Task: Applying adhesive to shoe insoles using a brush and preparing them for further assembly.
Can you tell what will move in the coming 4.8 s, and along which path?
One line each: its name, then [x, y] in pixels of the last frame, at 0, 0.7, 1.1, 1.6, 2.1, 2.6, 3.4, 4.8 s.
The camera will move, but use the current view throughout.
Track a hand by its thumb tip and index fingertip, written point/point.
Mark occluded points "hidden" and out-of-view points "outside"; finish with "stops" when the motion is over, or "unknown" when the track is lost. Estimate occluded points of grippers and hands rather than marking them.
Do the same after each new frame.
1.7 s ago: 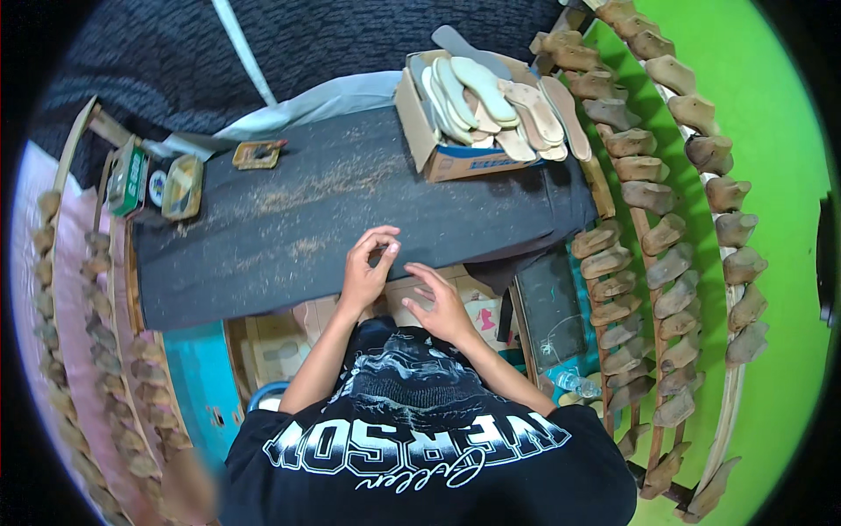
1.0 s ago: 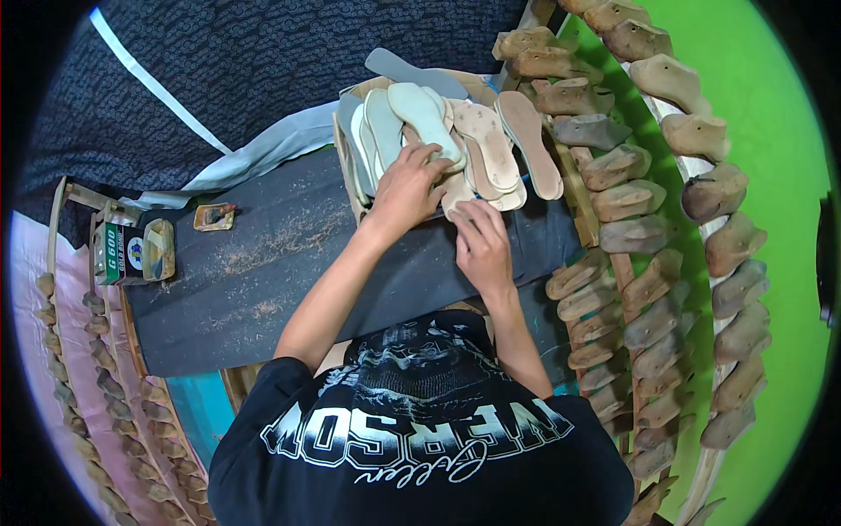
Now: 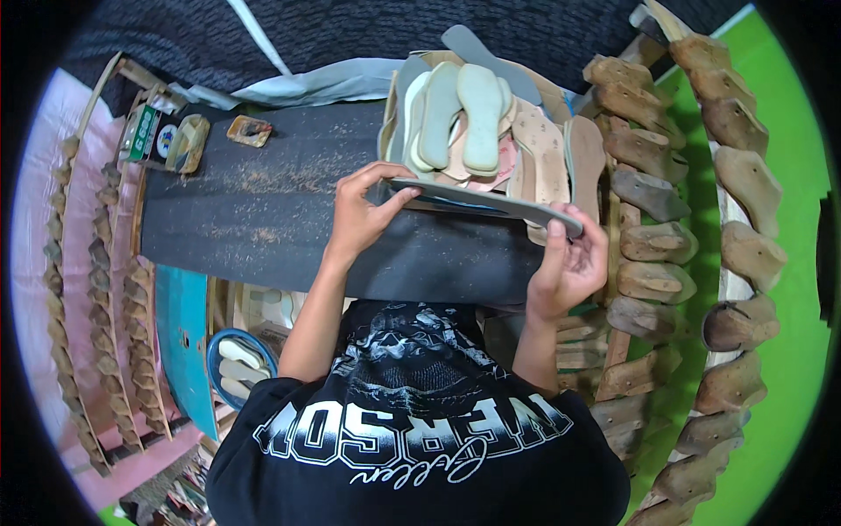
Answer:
tan and gray insole: [484, 200] [292, 231] [243, 212] stops
left hand: [412, 194]/[409, 175] [255, 225]/[253, 212] [220, 225]/[219, 220] [232, 182]/[230, 156] [261, 147]/[261, 117] stops
right hand: [554, 221]/[567, 206] [348, 238]/[349, 222] [292, 218]/[285, 213] [289, 147]/[305, 132] [264, 119]/[269, 111] [249, 137]/[242, 125] [256, 125]/[259, 119] [264, 122]/[269, 120]

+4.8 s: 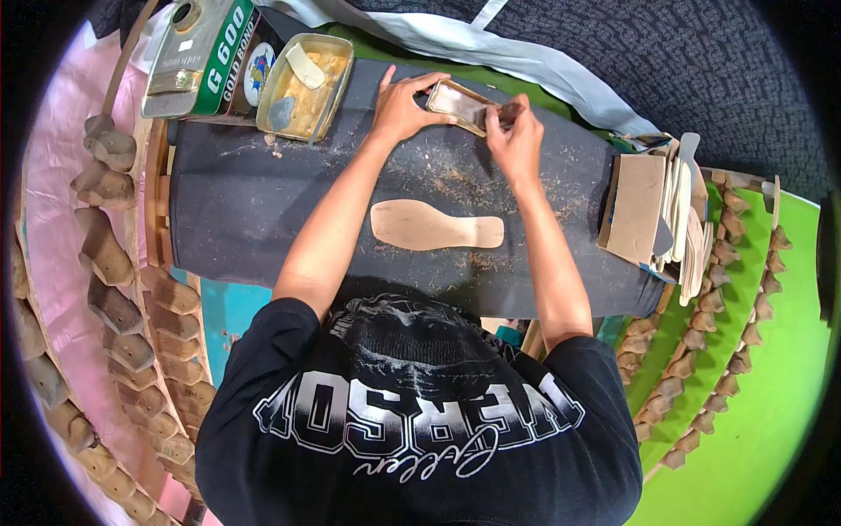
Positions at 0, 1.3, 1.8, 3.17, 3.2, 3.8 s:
red-handled glue brush: [499, 114] [526, 221] [513, 227] [531, 213] [535, 214] [531, 233]
left hand: [455, 125]/[449, 76] [394, 247]/[391, 202] [401, 265]/[393, 221] stops
right hand: [490, 107]/[504, 111] [524, 222]/[530, 208] [494, 229]/[506, 223] [513, 214]/[531, 208] [517, 213]/[535, 208] [517, 236]/[527, 228]

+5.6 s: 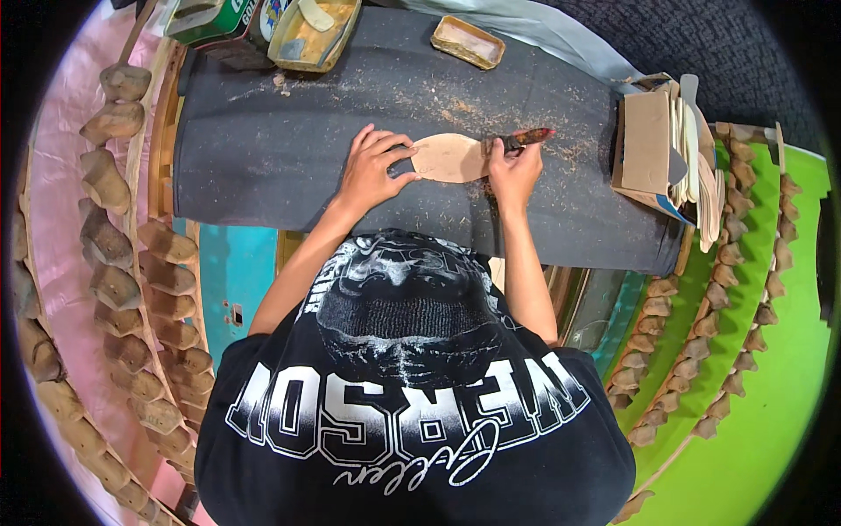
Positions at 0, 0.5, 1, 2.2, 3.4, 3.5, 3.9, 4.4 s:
red-handled glue brush: [518, 139] [502, 134] [485, 138] [540, 156] [557, 151] [527, 147] [556, 147] [539, 164]
right hand: [494, 140]/[511, 134] [480, 137]/[496, 130] [468, 139]/[486, 132] [517, 154]/[534, 151] [529, 142]/[548, 142] [519, 144]/[537, 141] [534, 143]/[551, 143] [529, 160]/[545, 156]

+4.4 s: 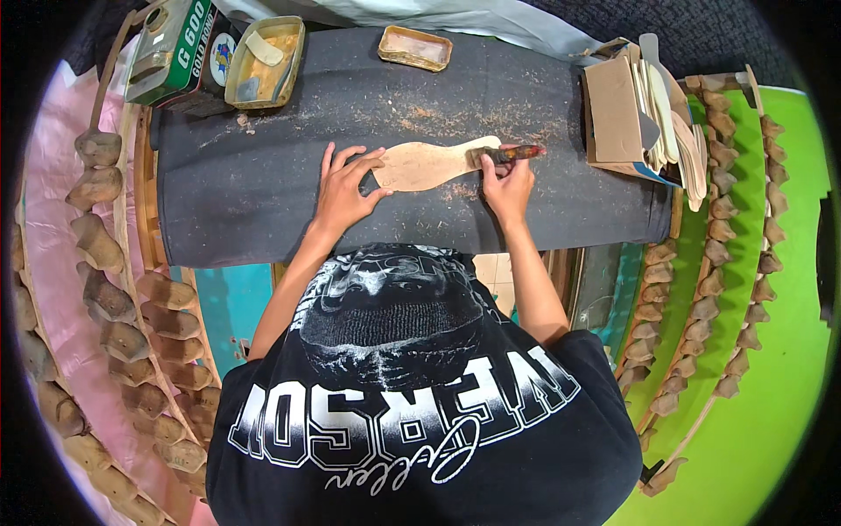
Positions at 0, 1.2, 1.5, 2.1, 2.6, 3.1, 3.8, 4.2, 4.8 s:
red-handled glue brush: [507, 154] [442, 170] [549, 149] [527, 143] [465, 142] [437, 157] [443, 175] [545, 158] [564, 146]
right hand: [496, 152]/[512, 144] [425, 174]/[440, 164] [527, 144]/[541, 142] [502, 143]/[518, 140] [445, 150]/[461, 139] [424, 162]/[440, 151] [426, 179]/[442, 172] [522, 153]/[538, 150] [543, 137]/[559, 138]

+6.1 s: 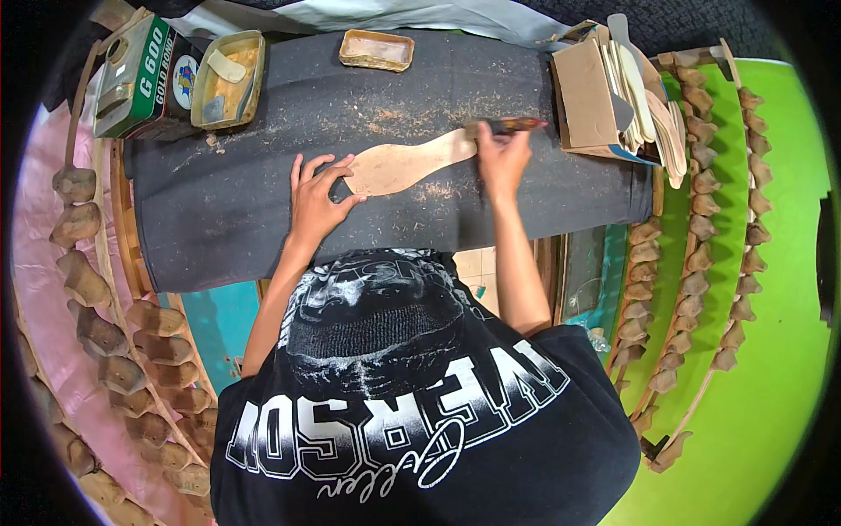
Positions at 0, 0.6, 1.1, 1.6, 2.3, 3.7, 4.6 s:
red-handled glue brush: [505, 126] [510, 141] [535, 153] [469, 137] [501, 115] [485, 158] [496, 79]
left hand: [361, 198]/[349, 175] [362, 198]/[349, 175] [361, 197]/[348, 177] [356, 203]/[351, 180] [383, 207]/[358, 170] [389, 209]/[364, 174] [379, 165]/[354, 117]
right hand: [476, 125]/[494, 123] [481, 141]/[495, 137] [507, 147]/[521, 146] [442, 142]/[456, 139] [464, 118]/[476, 113] [466, 161]/[478, 150] [491, 75]/[488, 70]

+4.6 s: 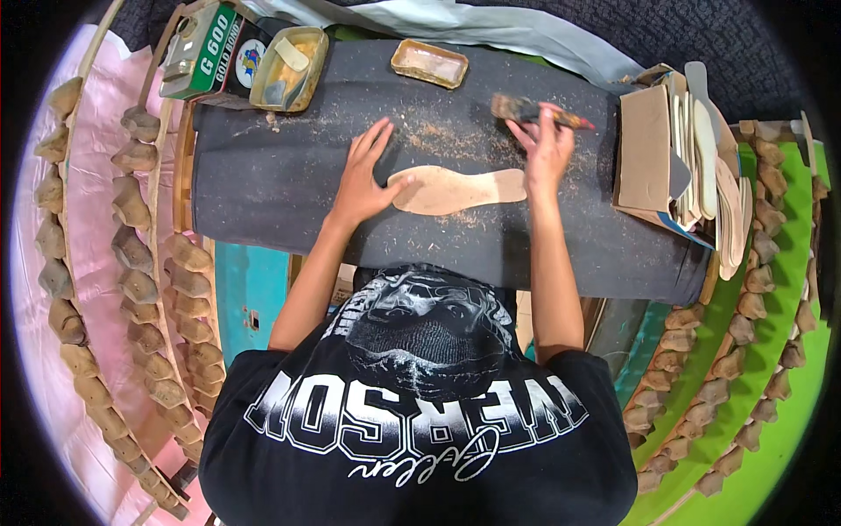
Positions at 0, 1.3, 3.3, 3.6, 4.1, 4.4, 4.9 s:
tan and gray insole: [459, 189] [461, 189] [456, 220] [433, 245] [405, 325] [386, 352] [357, 365]
red-handled glue brush: [540, 113] [462, 76] [459, 74] [459, 74] [459, 74] [459, 74] hidden
left hand: [411, 177]/[396, 126] [415, 114]/[414, 81] [395, 247]/[386, 234] [375, 274]/[364, 259] [368, 351]/[355, 332] [352, 372]/[343, 358] [326, 370]/[320, 358]
right hand: [543, 108]/[542, 103] [476, 91]/[486, 78] [520, 228]/[526, 220] [497, 248]/[503, 225] [465, 330]/[469, 309] [439, 355]/[437, 334] [395, 378]/[394, 361]

